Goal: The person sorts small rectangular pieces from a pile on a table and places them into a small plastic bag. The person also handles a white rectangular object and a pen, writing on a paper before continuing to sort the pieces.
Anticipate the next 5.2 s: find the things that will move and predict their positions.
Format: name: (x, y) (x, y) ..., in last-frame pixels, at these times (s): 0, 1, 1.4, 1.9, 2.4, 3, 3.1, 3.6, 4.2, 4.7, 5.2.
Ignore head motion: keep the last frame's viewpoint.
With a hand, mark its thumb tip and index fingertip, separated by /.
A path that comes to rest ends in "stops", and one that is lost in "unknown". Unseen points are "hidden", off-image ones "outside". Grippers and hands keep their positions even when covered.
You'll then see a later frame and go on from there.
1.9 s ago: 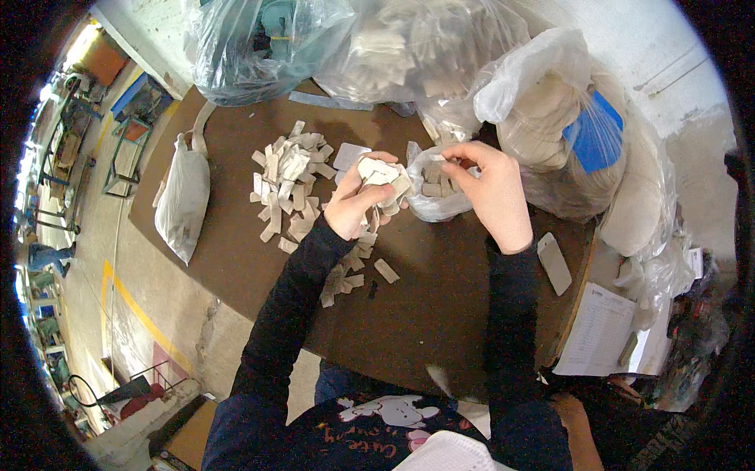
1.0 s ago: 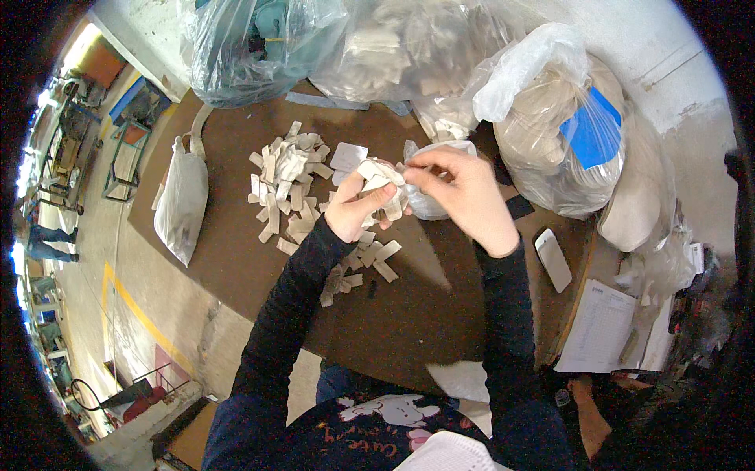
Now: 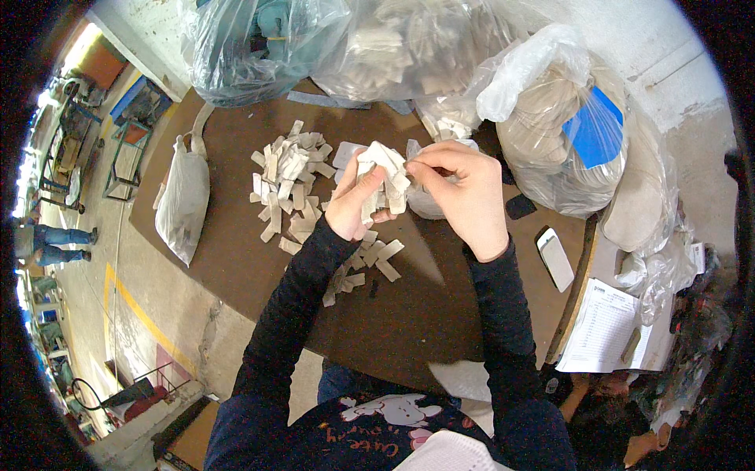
bunch of small beige rectangular pieces: (383, 177) (371, 182) (381, 187) (391, 192) (402, 204) (395, 191) (394, 192) (384, 184) (387, 183) (388, 187) (375, 175)
small beige rectangular piece: hidden hidden hidden hidden hidden (412, 166) (411, 165) (455, 174) hidden hidden hidden
left hand: (375, 164)/(382, 148) (377, 170)/(377, 166) (390, 182)/(390, 169) (395, 185)/(404, 164) (406, 200)/(416, 186) (399, 184)/(403, 170) (399, 186)/(402, 172) (391, 178)/(392, 163) (394, 181)/(393, 164) (404, 191)/(396, 168) (388, 177)/(379, 159)
right hand: (419, 167)/(420, 165) (444, 162)/(445, 157) (430, 178)/(431, 164) (447, 167)/(449, 162) (411, 189)/(414, 175) (425, 173)/(432, 172) (427, 171)/(435, 171) (464, 169)/(463, 159) (420, 186)/(424, 179) (422, 186)/(423, 179) (420, 181)/(424, 145)

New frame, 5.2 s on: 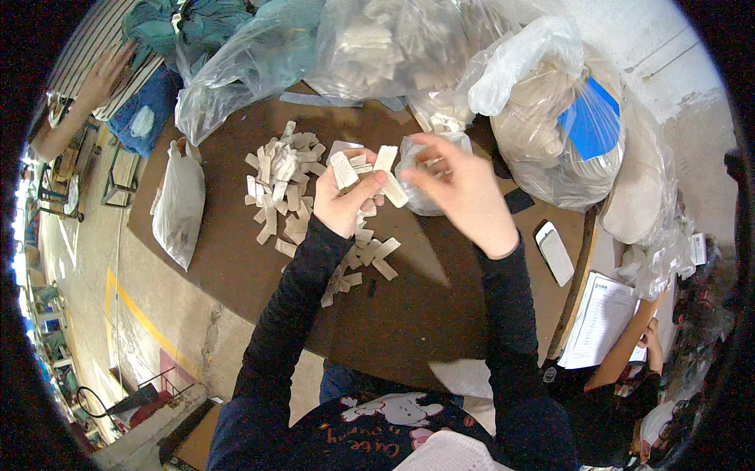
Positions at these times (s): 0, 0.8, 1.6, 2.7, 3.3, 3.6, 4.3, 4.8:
bunch of small beige rectangular pieces: (368, 173) (379, 185) (391, 200) (387, 190) (387, 185) (385, 188) (369, 181) (380, 186)
small beige rectangular piece: hidden hidden hidden hidden hidden (394, 174) (440, 156) hidden
left hand: (381, 175)/(371, 157) (389, 182)/(390, 172) (401, 201)/(410, 193) (388, 194)/(390, 146) (387, 183)/(388, 141) (379, 178)/(383, 166) (363, 164)/(370, 154) (384, 177)/(387, 160)
right hand: (413, 178)/(416, 141) (412, 180)/(411, 167) (434, 169)/(433, 139) (438, 165)/(438, 155) (415, 173)/(414, 164) (418, 174)/(415, 166) (455, 153)/(452, 150) (418, 170)/(422, 162)

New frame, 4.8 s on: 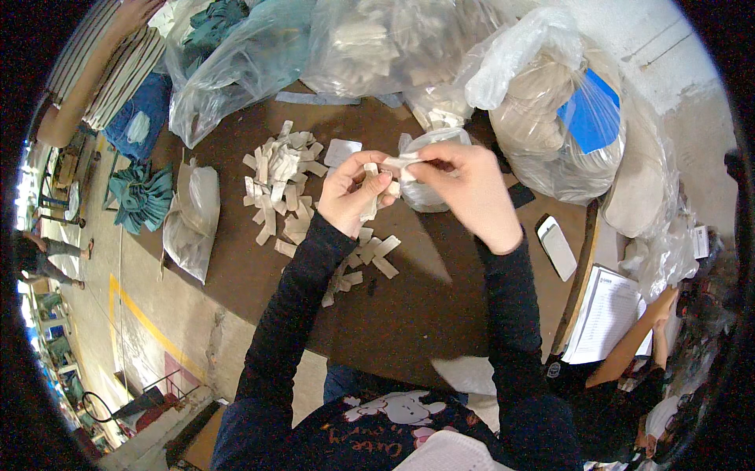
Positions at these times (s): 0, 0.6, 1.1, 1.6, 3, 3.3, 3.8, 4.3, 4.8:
bunch of small beige rectangular pieces: (379, 184) (380, 188) (373, 188) (390, 192) (406, 189) (386, 180) (386, 175) (369, 164) hidden
left hand: (383, 174)/(385, 157) (377, 175)/(386, 144) (366, 188)/(373, 129) (390, 196)/(357, 116) (407, 204)/(410, 177) (384, 178)/(387, 163) (377, 175)/(373, 165) (348, 161)/(347, 162) (286, 143)/(291, 141)
right hand: (416, 167)/(420, 159) (404, 176)/(406, 166) (404, 169)/(413, 144) (408, 169)/(415, 162) (446, 142)/(452, 137) (463, 145)/(466, 140) (395, 179)/(396, 170) (412, 175)/(417, 159) (387, 180)/(380, 161)

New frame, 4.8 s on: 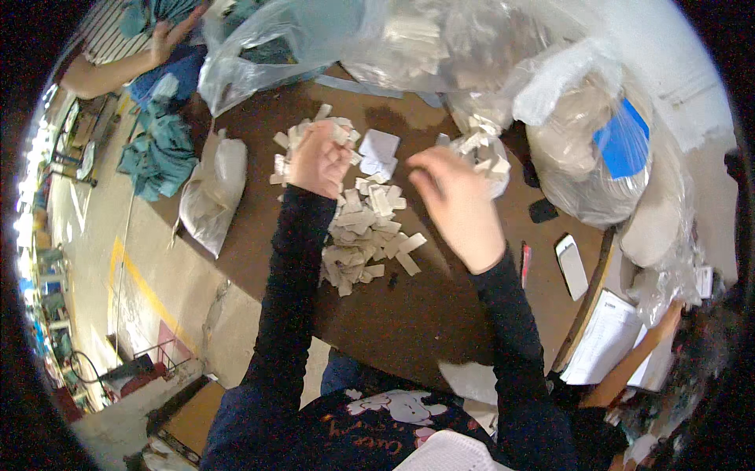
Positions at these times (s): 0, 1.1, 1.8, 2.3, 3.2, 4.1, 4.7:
bunch of small beige rectangular pieces: hidden (418, 167) (411, 163) (428, 178) (409, 184) (388, 166) (338, 116)
left hand: (325, 126)/(331, 125) (407, 153)/(431, 153) (409, 155)/(430, 155) (425, 174)/(441, 178) (412, 160)/(427, 157) (397, 160)/(408, 136) (337, 128)/(337, 127)
right hand: (425, 179)/(421, 158) (427, 176)/(429, 145) (489, 155)/(487, 144) (452, 171)/(452, 163) (467, 168)/(472, 163) (470, 171)/(479, 165) (489, 169)/(495, 162)

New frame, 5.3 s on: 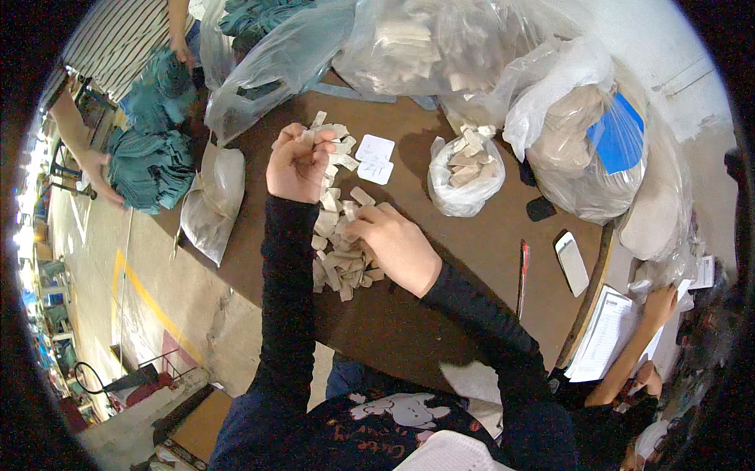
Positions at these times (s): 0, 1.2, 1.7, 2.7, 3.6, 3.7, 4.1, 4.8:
bunch of small beige rectangular pieces: (352, 231) (402, 174) (412, 190) (416, 186) (412, 180) (412, 181) (399, 175) (431, 191)
left hand: (301, 147)/(298, 139) (408, 171)/(419, 148) (422, 200)/(418, 134) (425, 199)/(434, 177) (404, 171)/(424, 160) (404, 172)/(425, 163) (394, 159)/(410, 162) (426, 180)/(437, 179)
right hand: (367, 243)/(354, 228) (428, 161)/(427, 153) (449, 161)/(447, 153) (441, 181)/(442, 169) (443, 179)/(443, 169) (446, 180)/(446, 169) (460, 167)/(462, 161) (508, 166)/(492, 147)

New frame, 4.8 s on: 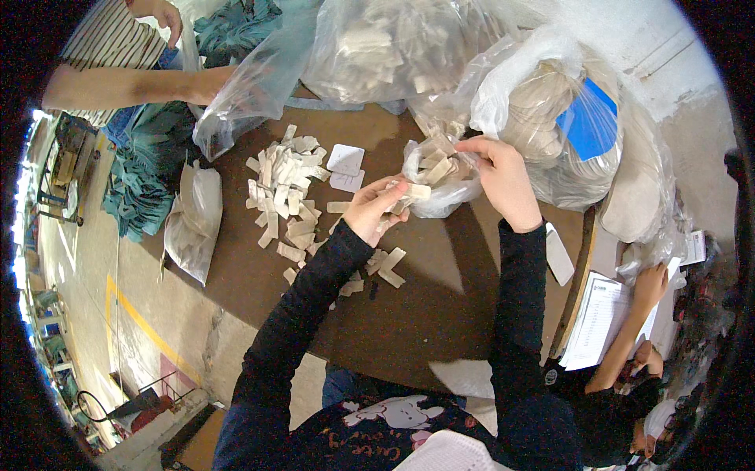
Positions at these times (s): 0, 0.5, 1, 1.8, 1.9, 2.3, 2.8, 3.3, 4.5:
bunch of small beige rectangular pieces: (405, 194) (390, 183) (384, 183) (369, 171) (370, 168) (380, 173) (391, 185) (376, 171) (396, 181)
left hand: (398, 184)/(410, 182) (384, 175)/(396, 167) (378, 178)/(390, 166) (368, 168)/(376, 161) (366, 165)/(376, 158) (374, 168)/(386, 161) (393, 187)/(400, 171) (367, 166)/(374, 157) (385, 178)/(390, 168)
right hand: (480, 162)/(463, 145) (511, 172)/(497, 134) (408, 186)/(405, 160) (449, 148)/(448, 135) (464, 140)/(463, 129) (451, 173)/(448, 159) (415, 180)/(413, 170) (434, 161)/(427, 149) (424, 172)/(426, 161)

